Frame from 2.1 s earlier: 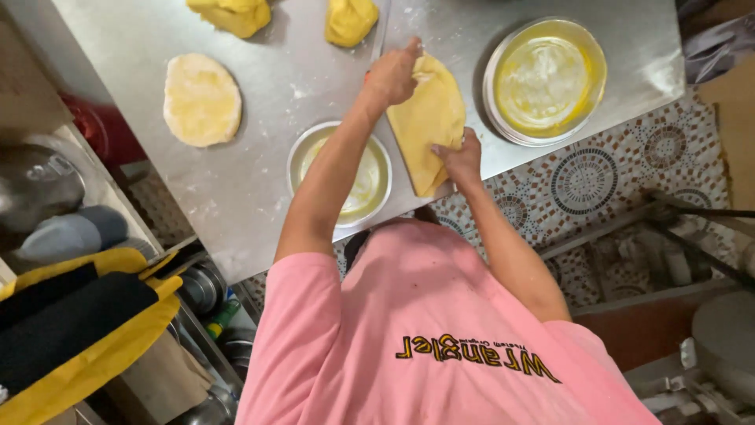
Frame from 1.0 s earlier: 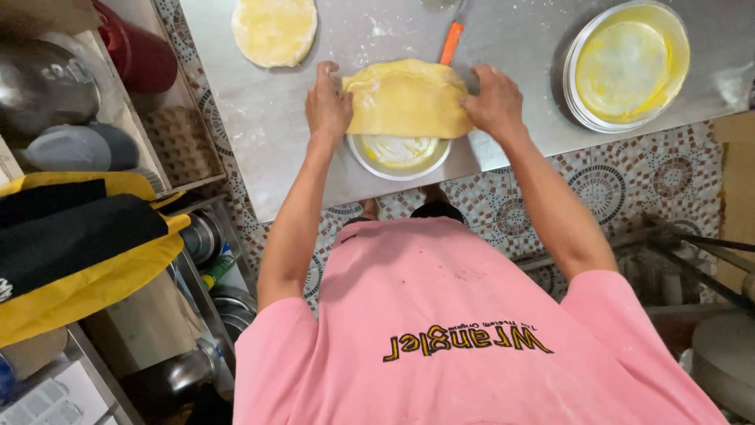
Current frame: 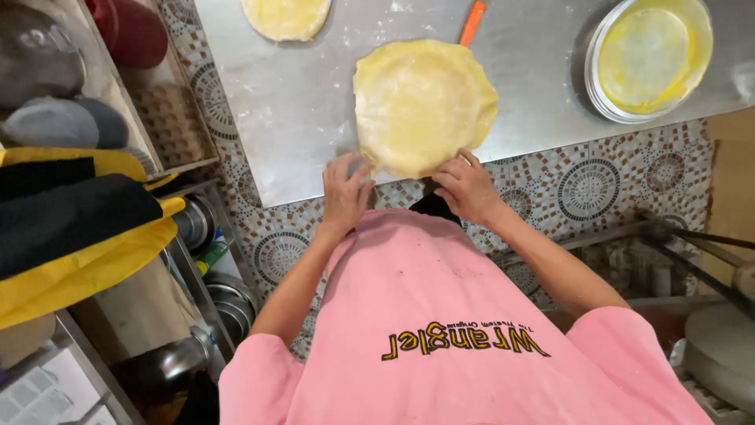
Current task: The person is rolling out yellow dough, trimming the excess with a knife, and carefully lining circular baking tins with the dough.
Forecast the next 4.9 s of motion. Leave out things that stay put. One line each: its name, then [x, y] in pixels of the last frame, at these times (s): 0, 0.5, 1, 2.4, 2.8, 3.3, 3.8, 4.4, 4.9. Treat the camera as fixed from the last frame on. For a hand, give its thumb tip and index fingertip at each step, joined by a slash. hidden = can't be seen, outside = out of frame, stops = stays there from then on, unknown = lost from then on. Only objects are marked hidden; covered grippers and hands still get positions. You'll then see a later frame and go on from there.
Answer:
yellow dough sheet: [423, 109] [418, 109] [421, 103] [389, 87] [369, 91] [368, 95] [369, 95] [376, 97] [384, 101]
left hand: [375, 181]/[372, 177] [380, 150]/[361, 151] [387, 156]/[363, 161] [353, 117]/[347, 116] [329, 97]/[322, 104] [334, 105]/[323, 101] [329, 108]/[319, 107] [340, 118]/[327, 113] [343, 128]/[333, 123]
right hand: [436, 183]/[434, 173] [473, 103]/[483, 68] [399, 167]/[381, 117] [354, 164]/[349, 104] [349, 177]/[338, 119] [342, 175]/[337, 111] [340, 177]/[336, 114] [340, 180]/[336, 120] [337, 154]/[347, 96]

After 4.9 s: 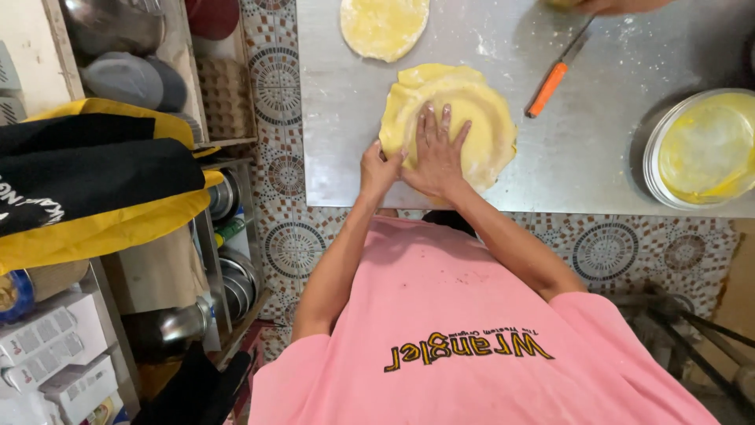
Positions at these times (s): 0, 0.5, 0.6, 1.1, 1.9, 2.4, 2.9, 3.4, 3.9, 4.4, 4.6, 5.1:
left hand: [403, 146]/[393, 138] [398, 116]/[386, 121] [395, 127]/[385, 132] [404, 133]/[389, 134] [405, 119]/[389, 125] [409, 140]/[392, 137] [399, 140]/[388, 134] [398, 146]/[385, 145] [405, 155]/[386, 144] [398, 125]/[390, 122] [403, 143]/[393, 150] [405, 156]/[389, 143]
right hand: [392, 170]/[415, 117] [420, 165]/[429, 114] [419, 167]/[432, 115] [391, 193]/[406, 135] [413, 166]/[422, 117] [394, 193]/[404, 136] [402, 186]/[409, 129] [410, 201]/[408, 143] [393, 194]/[401, 135] [416, 194]/[410, 145] [419, 183]/[420, 127] [403, 196]/[401, 141]

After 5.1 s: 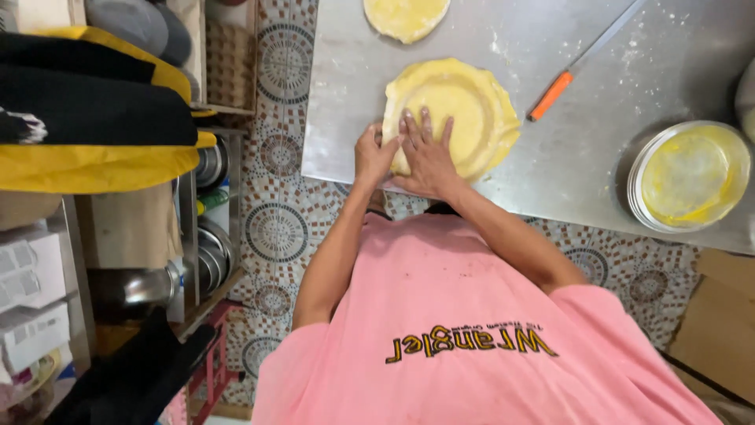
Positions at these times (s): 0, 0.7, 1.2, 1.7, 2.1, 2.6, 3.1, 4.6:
yellow dough sheet: [451, 120] [441, 120] [446, 121] [446, 125] [449, 124] [449, 125] [444, 117] [441, 107]
left hand: [401, 145]/[387, 130] [402, 122]/[391, 117] [406, 127]/[395, 125] [404, 96]/[392, 88] [402, 118]/[396, 116] [406, 120]/[393, 116] [398, 110]/[388, 112] [398, 115]/[389, 113]
right hand: [393, 183]/[399, 128] [407, 162]/[421, 109] [384, 176]/[406, 118] [402, 184]/[404, 132] [413, 173]/[416, 124] [392, 174]/[406, 120] [413, 180]/[413, 132] [432, 169]/[429, 119]

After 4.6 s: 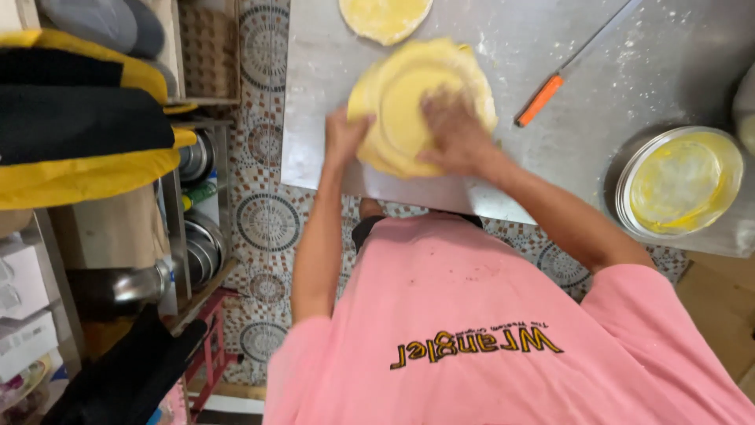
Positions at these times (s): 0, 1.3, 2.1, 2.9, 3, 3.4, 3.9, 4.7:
yellow dough sheet: [421, 109] [450, 126] [434, 121] [431, 115] [429, 112] [444, 135] [455, 163] [463, 172]
orange-handled knife: [574, 60] [574, 60] [574, 60] [629, 64] [626, 73] stops
left hand: [377, 116]/[368, 113] [401, 133]/[396, 126] [394, 145]/[388, 141] [382, 138]/[384, 133] [375, 125]/[376, 115] [393, 147]/[392, 139] [429, 201]/[426, 191] [443, 225]/[436, 211]
right hand: [412, 177]/[409, 123] [386, 174]/[411, 112] [518, 125]/[537, 98] [564, 139]/[576, 117] [558, 141]/[572, 119] [421, 189]/[431, 175] [474, 221]/[478, 206] [474, 226]/[479, 215]

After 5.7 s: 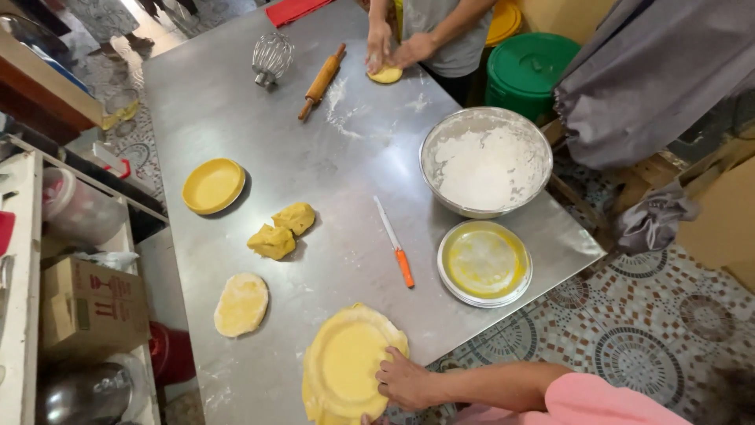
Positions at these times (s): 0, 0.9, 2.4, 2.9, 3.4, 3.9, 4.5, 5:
yellow dough sheet: [354, 364] [334, 368] [327, 359] [326, 359] [322, 372] [315, 374] [322, 367] [320, 369]
left hand: [357, 408]/[358, 407] [311, 418]/[310, 411] [334, 419]/[332, 422] [331, 422]/[337, 418] [309, 422]/[307, 424] outside outside outside
right hand: [389, 401]/[388, 388] outside/[349, 419] outside/[326, 406] outside/[314, 398] outside/[324, 418] outside/[312, 423] outside/[313, 414] outside/[311, 409]

